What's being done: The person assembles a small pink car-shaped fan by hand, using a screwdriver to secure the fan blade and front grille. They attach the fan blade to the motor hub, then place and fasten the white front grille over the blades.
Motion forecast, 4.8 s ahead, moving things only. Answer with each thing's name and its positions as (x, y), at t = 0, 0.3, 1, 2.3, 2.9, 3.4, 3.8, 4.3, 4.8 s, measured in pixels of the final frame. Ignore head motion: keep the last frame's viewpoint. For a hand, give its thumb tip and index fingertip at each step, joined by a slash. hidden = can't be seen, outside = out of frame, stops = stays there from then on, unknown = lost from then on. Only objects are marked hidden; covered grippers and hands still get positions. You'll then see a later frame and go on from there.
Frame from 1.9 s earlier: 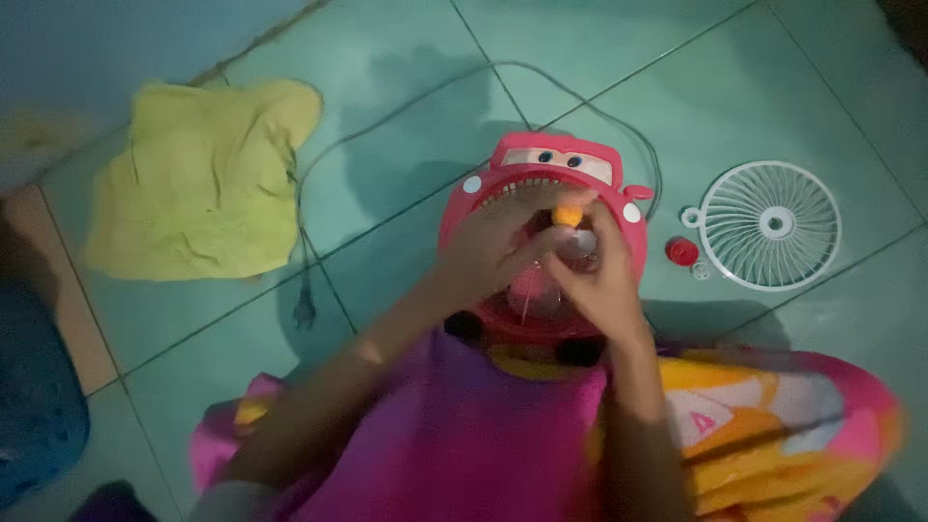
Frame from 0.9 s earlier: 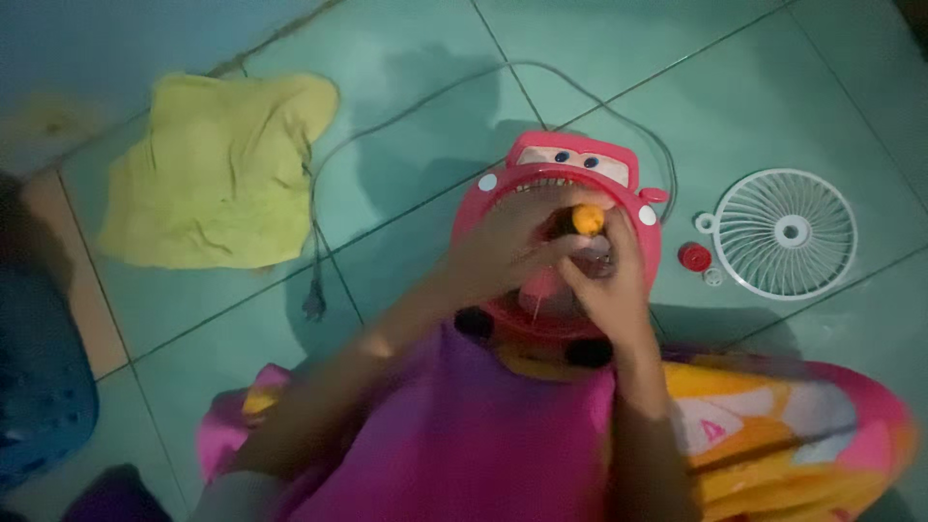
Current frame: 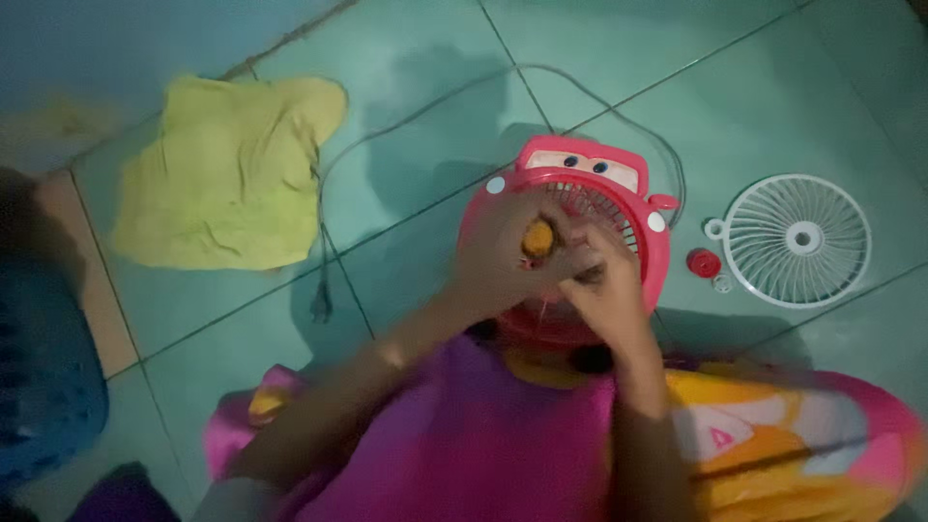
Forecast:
black screwdriver with orange end: (539, 242) (546, 252) (552, 245) (587, 225) (563, 216) (543, 216) (546, 236) (549, 260) (553, 268)
left hand: (585, 260)/(559, 236) (592, 270)/(587, 250) (605, 250)/(581, 258) (598, 290)/(592, 188) (569, 235)/(587, 188) (593, 231)/(557, 176) (578, 235)/(575, 231) (577, 274)/(573, 251) (598, 284)/(581, 248)
right hand: (565, 280)/(570, 237) (561, 286)/(568, 239) (573, 276)/(582, 270) (568, 256)/(584, 216) (565, 257)/(574, 223) (558, 259)/(572, 219) (557, 290)/(570, 252) (565, 294)/(561, 242) (566, 286)/(576, 236)

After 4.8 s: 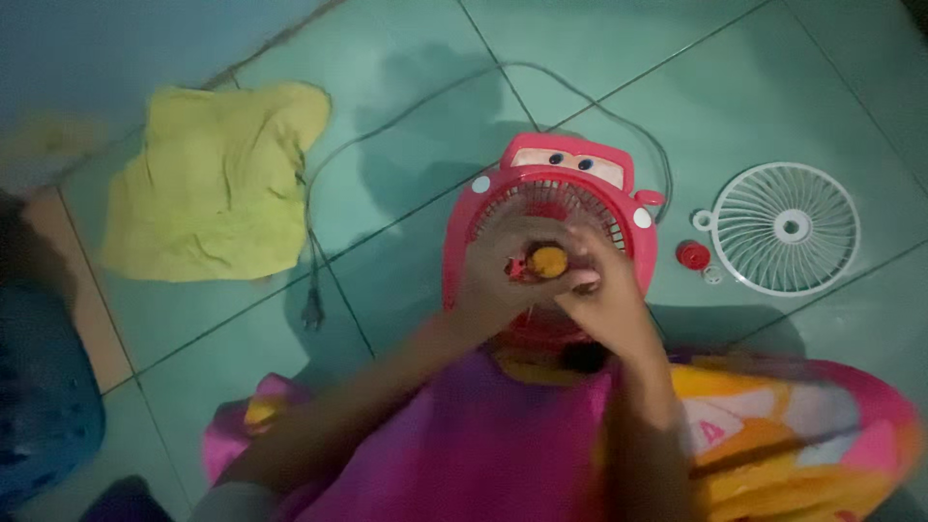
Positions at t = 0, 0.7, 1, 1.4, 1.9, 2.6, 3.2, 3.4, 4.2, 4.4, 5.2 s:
black screwdriver with orange end: (544, 264) (552, 238) (554, 229) (558, 260) (560, 201) (562, 241) (561, 221) (554, 250) (566, 241) (560, 213) (553, 207)
left hand: (588, 279)/(570, 244) (559, 268)/(536, 201) (560, 251)/(547, 199) (579, 283)/(574, 226) (557, 208)/(572, 154) (586, 261)/(591, 214) (563, 237)/(566, 190) (590, 274)/(567, 227) (583, 262)/(571, 200) (562, 229)/(577, 180) (556, 225)/(570, 173)
right hand: (558, 282)/(567, 231) (562, 275)/(571, 243) (555, 268)/(574, 240) (549, 270)/(565, 230) (564, 244)/(569, 193) (563, 275)/(561, 223) (566, 245)/(576, 217) (574, 254)/(582, 225) (567, 241)/(570, 211) (570, 251)/(576, 199) (556, 239)/(568, 199)

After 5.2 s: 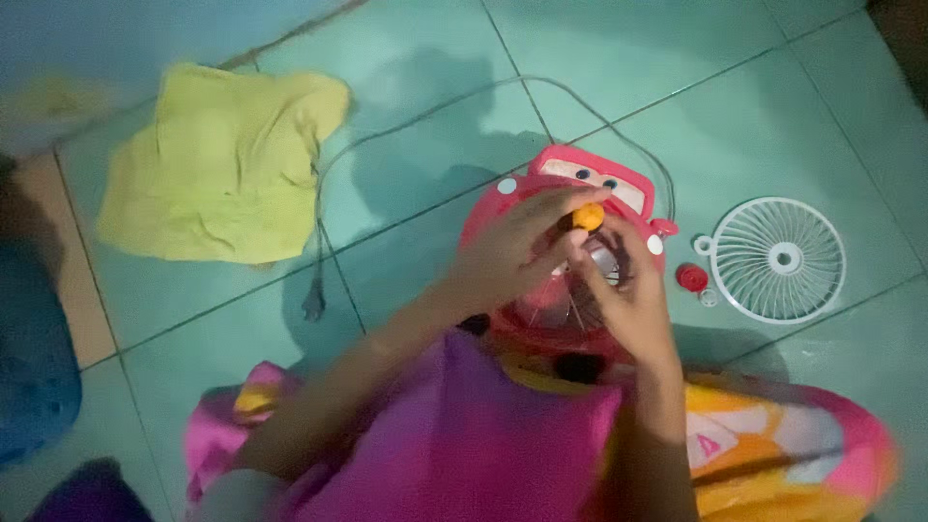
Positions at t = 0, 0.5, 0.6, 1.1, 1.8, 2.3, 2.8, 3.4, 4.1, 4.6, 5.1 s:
black screwdriver with orange end: (580, 225) (586, 237) (582, 238) (578, 234) (573, 233) (563, 232) (565, 223) (569, 231) (565, 251) (582, 262) (547, 232)
left hand: (586, 242)/(604, 194) (591, 258)/(585, 216) (586, 256)/(585, 208) (591, 254)/(588, 208) (579, 249)/(589, 212) (585, 247)/(583, 204) (579, 247)/(595, 195) (578, 254)/(585, 209) (585, 276)/(592, 232) (608, 282)/(608, 242) (570, 239)/(554, 204)
right hand: (577, 256)/(591, 219) (574, 275)/(596, 216) (579, 258)/(590, 217) (577, 254)/(601, 227) (574, 263)/(589, 227) (563, 262)/(579, 216) (572, 257)/(574, 224) (564, 260)/(583, 244) (580, 277)/(582, 230) (569, 266)/(581, 239) (557, 271)/(568, 229)

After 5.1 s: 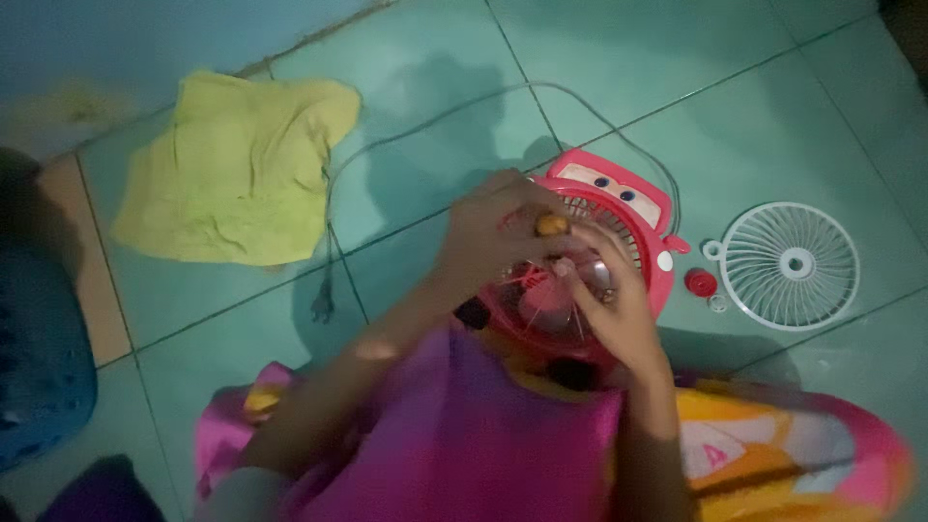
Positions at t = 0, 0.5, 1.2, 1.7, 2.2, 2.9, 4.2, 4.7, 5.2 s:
black screwdriver with orange end: (551, 232) (570, 242) (595, 240) (827, 257) (909, 329) (844, 341) hidden (888, 350) (888, 350)
white round fan grille: (792, 265) (792, 265) (792, 265) (792, 265) (792, 265) (792, 265) (825, 266) (757, 233) (647, 226)
pink car-shaped fan: (566, 261) (566, 261) (566, 261) (586, 264) (584, 267) (587, 265) (592, 267) (595, 268) (602, 265)
left hand: (574, 239)/(558, 204) (578, 272)/(595, 228) (592, 263)/(617, 203) (523, 228)/(522, 179) (516, 232)/(520, 192) (519, 247)/(509, 208) (520, 250)/(512, 211) (588, 270)/(585, 223) (586, 270)/(578, 259)
right hand: (561, 271)/(572, 230) (568, 266)/(582, 229) (586, 269)/(601, 229) (801, 271)/(861, 258) outside (869, 301)/(912, 311) (773, 330)/(820, 266) (689, 320)/(763, 246) (605, 316)/(656, 253)

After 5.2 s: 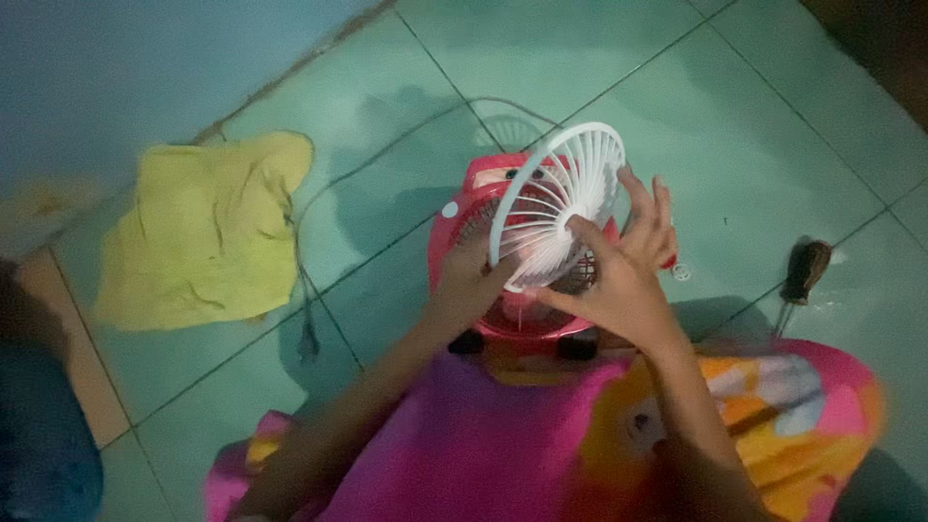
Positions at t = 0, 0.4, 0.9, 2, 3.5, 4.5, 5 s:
white round fan grille: (561, 209) (558, 218) (519, 238) (525, 257) stops
small white plastic ring: (668, 223) (668, 223) (668, 223) (668, 223) (616, 214) (522, 258) (522, 257)
left hand: (517, 260)/(511, 252) (511, 263)/(513, 249) (471, 245)/(478, 234) (533, 298)/(527, 240) (520, 300)/(519, 244) (496, 291)/(493, 230) (493, 276)/(499, 230)
right hand: (536, 301)/(571, 232) (539, 290)/(566, 245) (587, 232)/(595, 201) (549, 293)/(561, 247) (615, 240)/(627, 208) (536, 275)/(525, 246) (531, 276)/(524, 252)

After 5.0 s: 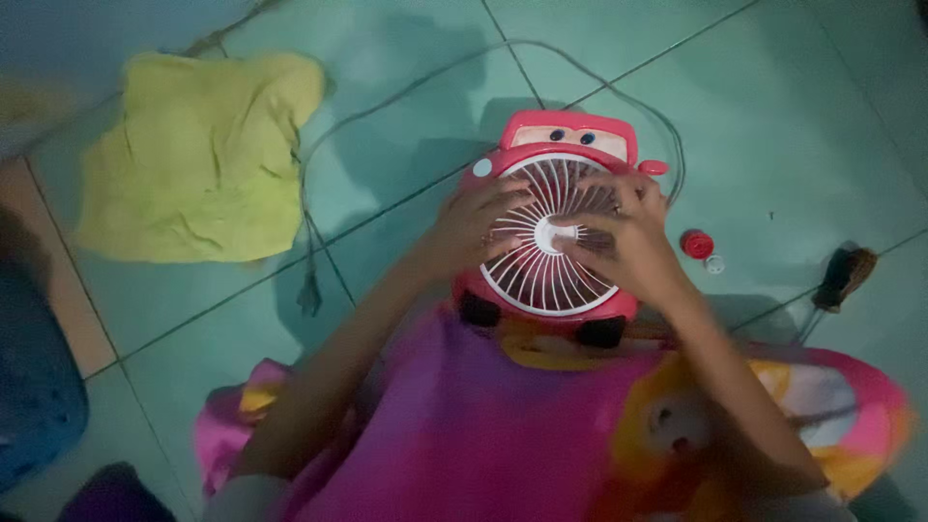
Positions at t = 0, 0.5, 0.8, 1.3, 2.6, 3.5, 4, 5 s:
small whitish spoked washer: (713, 264) (713, 264) (713, 264) (719, 261) (538, 234) (546, 233) (560, 234) (558, 233)
left hand: (516, 248)/(529, 199) (531, 266)/(549, 236) (535, 264)/(555, 231) (532, 263)/(551, 226) (540, 252)/(540, 218) stops
right hand: (561, 253)/(557, 226) (621, 251)/(630, 222) (738, 268)/(763, 235) (715, 260)/(737, 248) (559, 254)/(555, 227) (709, 237)/(722, 197) (696, 261)/(700, 223) (718, 242)/(721, 212)

